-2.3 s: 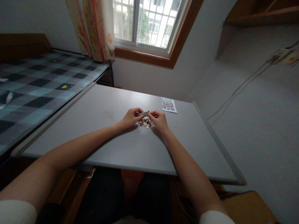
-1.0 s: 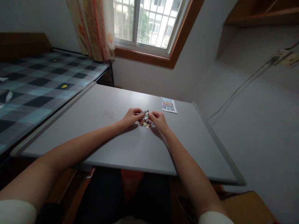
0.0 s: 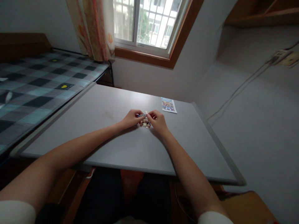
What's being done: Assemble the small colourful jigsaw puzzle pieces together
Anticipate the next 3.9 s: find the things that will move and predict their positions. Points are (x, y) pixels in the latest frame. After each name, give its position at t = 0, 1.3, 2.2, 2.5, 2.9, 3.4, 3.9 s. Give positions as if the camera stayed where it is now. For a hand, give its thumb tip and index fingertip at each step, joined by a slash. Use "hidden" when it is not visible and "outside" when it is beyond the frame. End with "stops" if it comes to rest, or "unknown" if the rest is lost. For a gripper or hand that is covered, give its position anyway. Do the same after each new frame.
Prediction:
left hand: (148, 117)/(144, 119) (146, 115)/(145, 114) (145, 113)/(143, 114) (143, 111)/(142, 111) (147, 117)/(144, 116) (147, 115)/(144, 115) (146, 118)/(145, 115)
right hand: (147, 115)/(148, 117) (146, 113)/(147, 115) (148, 114)/(148, 107) (151, 111)/(149, 110) (146, 114)/(146, 117) (148, 112)/(149, 119) (146, 114)/(146, 116)

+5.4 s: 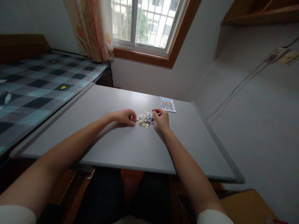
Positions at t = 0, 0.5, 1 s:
left hand: (135, 126)/(135, 123) (141, 116)/(140, 116) (146, 129)/(147, 111)

